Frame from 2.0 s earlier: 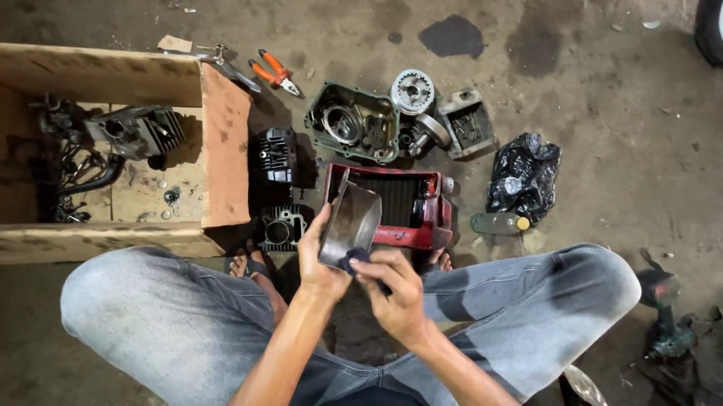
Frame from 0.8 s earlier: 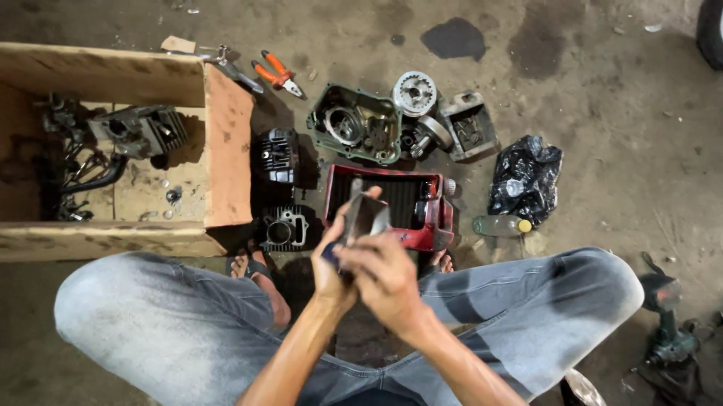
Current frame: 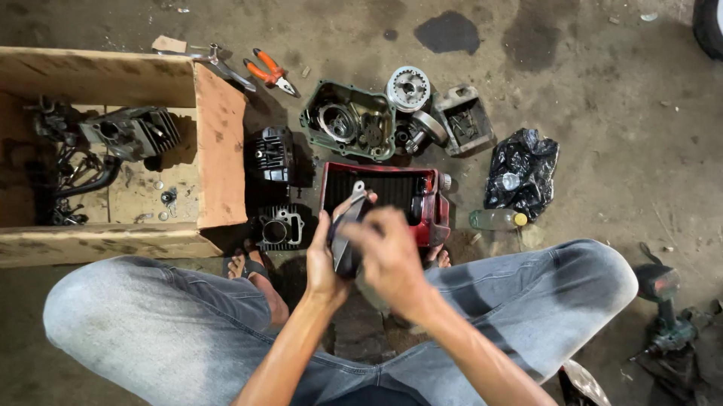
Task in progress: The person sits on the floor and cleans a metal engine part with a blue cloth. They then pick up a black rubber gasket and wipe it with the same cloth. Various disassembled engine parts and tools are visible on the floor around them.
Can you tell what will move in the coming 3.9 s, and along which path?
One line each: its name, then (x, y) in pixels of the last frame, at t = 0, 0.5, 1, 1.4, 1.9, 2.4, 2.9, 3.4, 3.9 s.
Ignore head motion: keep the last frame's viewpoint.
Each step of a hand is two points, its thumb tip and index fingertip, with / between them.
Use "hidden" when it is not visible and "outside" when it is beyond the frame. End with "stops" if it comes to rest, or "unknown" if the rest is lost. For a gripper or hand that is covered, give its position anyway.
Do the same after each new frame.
curved metal engine cover: (348, 226) (349, 234) (339, 230) (338, 227) (338, 225) (345, 229) (357, 238) (350, 236) (360, 243)
dark blue cloth: (345, 250) (369, 215) (345, 267) (342, 260) (343, 253) (379, 269) (370, 285) (375, 292) (383, 259)
left hand: (320, 207)/(352, 196) (326, 215)/(348, 195) (313, 215)/(341, 194) (306, 212)/(333, 189) (308, 212)/(333, 192) (322, 210)/(344, 188) (337, 218)/(359, 194) (329, 215)/(352, 190) (344, 220)/(367, 196)
right hand: (357, 233)/(342, 230) (369, 232)/(364, 230) (349, 276)/(342, 262) (349, 270)/(342, 265) (348, 254)/(340, 253) (403, 251)/(402, 234) (377, 254)/(380, 225) (396, 263)/(383, 243) (392, 226)/(383, 209)

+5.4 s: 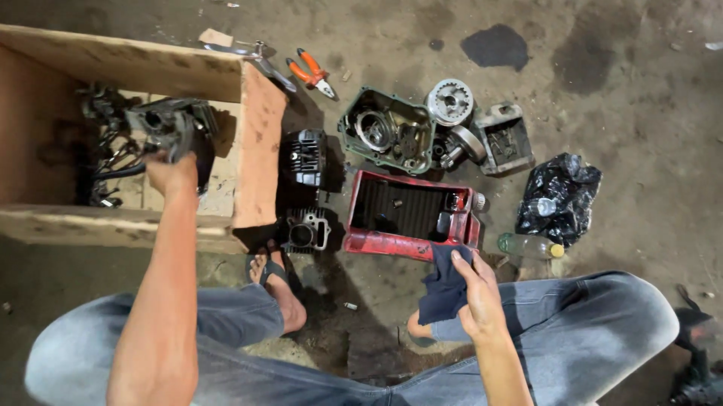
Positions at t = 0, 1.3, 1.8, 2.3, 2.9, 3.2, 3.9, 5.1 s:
curved metal engine cover: (190, 147) hidden hidden hidden (214, 220) stops
dark blue cloth: (444, 284) (439, 286) (446, 273) (444, 273) (449, 313) (445, 326) (426, 305) (448, 322)
black ring gasket: hidden hidden (378, 128) (387, 139) (397, 267) (398, 299) (405, 306) (407, 291)
left hand: (188, 156)/(165, 155) (339, 130)/(339, 112) (389, 151)/(389, 149) (380, 130)/(380, 130) (399, 284)/(402, 245) (407, 316)/(412, 299) (405, 329)/(410, 308) (404, 303)/(421, 257)
right hand: (457, 259)/(450, 252) (440, 271)/(443, 256) (447, 267)/(448, 256) (445, 270)/(450, 261) (455, 296)/(459, 281) (435, 311)/(443, 296) (412, 288)/(433, 307) (453, 302)/(467, 294)

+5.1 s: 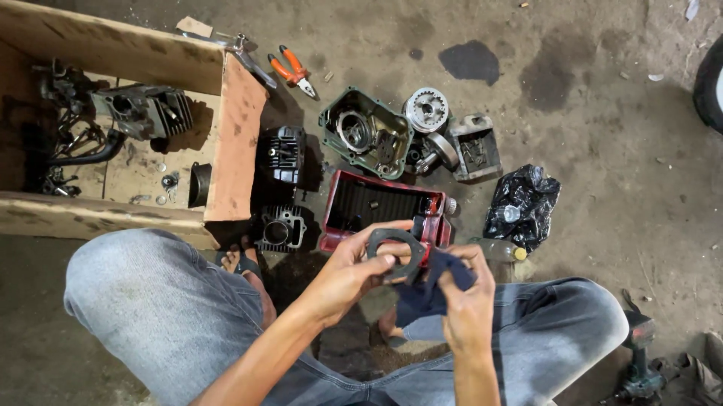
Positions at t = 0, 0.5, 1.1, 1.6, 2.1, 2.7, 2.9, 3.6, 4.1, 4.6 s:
dark blue cloth: (429, 288) (416, 285) (407, 274) (407, 284) (412, 291) (420, 289) (420, 273) (416, 268) (414, 263) (398, 272)
left hand: (392, 265)/(407, 224) (358, 220)/(412, 227) (386, 245)/(413, 234) (383, 245)/(417, 237) (371, 234)/(405, 220) (400, 257)/(410, 234) (401, 266)/(413, 241) (401, 268)/(408, 248) (400, 260)/(405, 246) (381, 237)/(404, 228)
right hand: (434, 269)/(446, 261) (416, 266)/(433, 256) (410, 251)/(411, 255) (410, 268)/(412, 260) (419, 269)/(426, 258) (421, 274)/(431, 262) (412, 264)/(420, 248) (407, 261)/(416, 262) (402, 250)/(407, 257) (387, 259)/(412, 240)

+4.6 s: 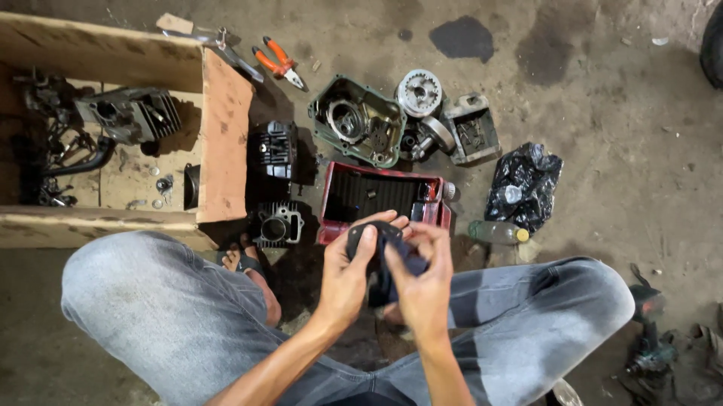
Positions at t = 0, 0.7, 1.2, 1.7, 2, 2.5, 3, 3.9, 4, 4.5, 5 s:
dark blue cloth: (394, 262) (403, 256) (398, 265) (401, 258) (394, 268) (396, 269) (389, 280) (380, 271) stops
black ring gasket: (373, 245) (377, 237) (373, 236) (375, 235) (371, 233) (373, 230) (374, 227) (375, 232) stops
left hand: (373, 227)/(397, 217) (359, 217)/(392, 208) (356, 218)/(388, 207) (360, 217)/(392, 206) (354, 211)/(387, 200) (354, 211)/(390, 202) (354, 209)/(387, 193) (336, 205)/(381, 206) (335, 202)/(379, 203) (349, 207)/(401, 209) (351, 209)/(399, 198)
right hand: (383, 249)/(407, 228) (395, 230)/(410, 243) (385, 235)/(403, 231) (394, 230)/(403, 235) (384, 239)/(393, 244) (391, 244)/(401, 249) (379, 252)/(392, 255) (358, 255)/(371, 258) (358, 254)/(371, 254) (364, 256)/(375, 253) (359, 250)/(364, 247)

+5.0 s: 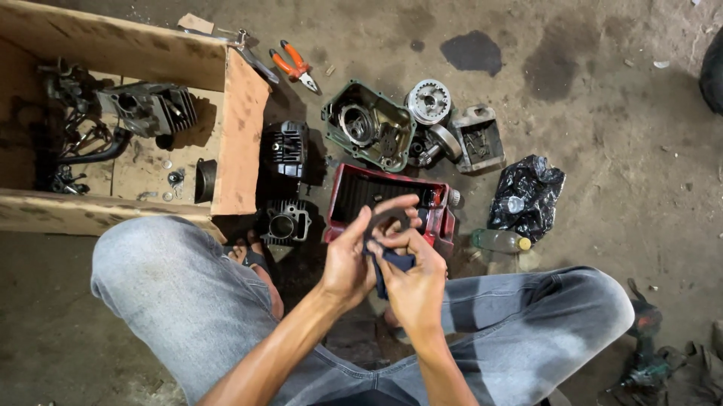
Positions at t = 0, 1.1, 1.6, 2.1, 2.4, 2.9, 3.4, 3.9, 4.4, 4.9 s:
dark blue cloth: (391, 266) (380, 259) (397, 242) (392, 244) (393, 272) (415, 273) (415, 264) (420, 250) (415, 253) (410, 255)
left hand: (363, 207)/(409, 198) (361, 207)/(402, 193) (361, 208)/(406, 196) (362, 207)/(409, 197) (361, 206)/(408, 197) (358, 203)/(409, 198) (356, 203)/(410, 197) (359, 214)/(410, 217) (356, 208)/(403, 219) (353, 206)/(403, 215)
right hand: (368, 248)/(374, 245) (356, 243)/(369, 246) (381, 220)/(394, 226) (372, 225)/(383, 229) (377, 262)/(385, 262) (400, 252)/(410, 254) (407, 243)/(420, 251) (399, 232)/(411, 239) (395, 238)/(405, 235) (400, 241)/(417, 233)

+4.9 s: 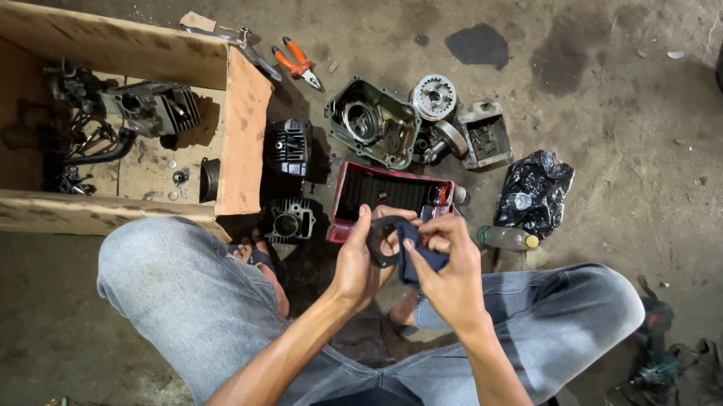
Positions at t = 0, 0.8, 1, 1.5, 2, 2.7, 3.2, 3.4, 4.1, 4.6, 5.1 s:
dark blue cloth: (417, 255) (406, 257) (417, 270) (397, 275) (390, 268) (390, 237) (382, 243) (408, 233) (405, 263) (403, 272) (392, 282)
black ring gasket: (389, 241) (390, 237) (383, 235) (376, 232) (375, 236) (370, 237) (372, 236) (377, 235) stops
left hand: (360, 205)/(410, 214) (363, 201)/(415, 210) (352, 197)/(402, 207) (350, 197)/(388, 210) (346, 199)/(387, 207) (341, 202)/(387, 218) (338, 197)/(383, 218) (348, 202)/(383, 219) (350, 198)/(388, 213) (356, 196)/(389, 211) (348, 187)/(379, 206)
right hand: (407, 241)/(424, 232) (381, 254)/(429, 201) (402, 248)/(419, 242) (383, 258)/(401, 260) (369, 251)/(386, 262) (371, 218)/(390, 234) (359, 228)/(380, 241) (390, 215)/(407, 230) (397, 239)/(412, 250) (385, 247)/(402, 256) (382, 252)/(388, 250)

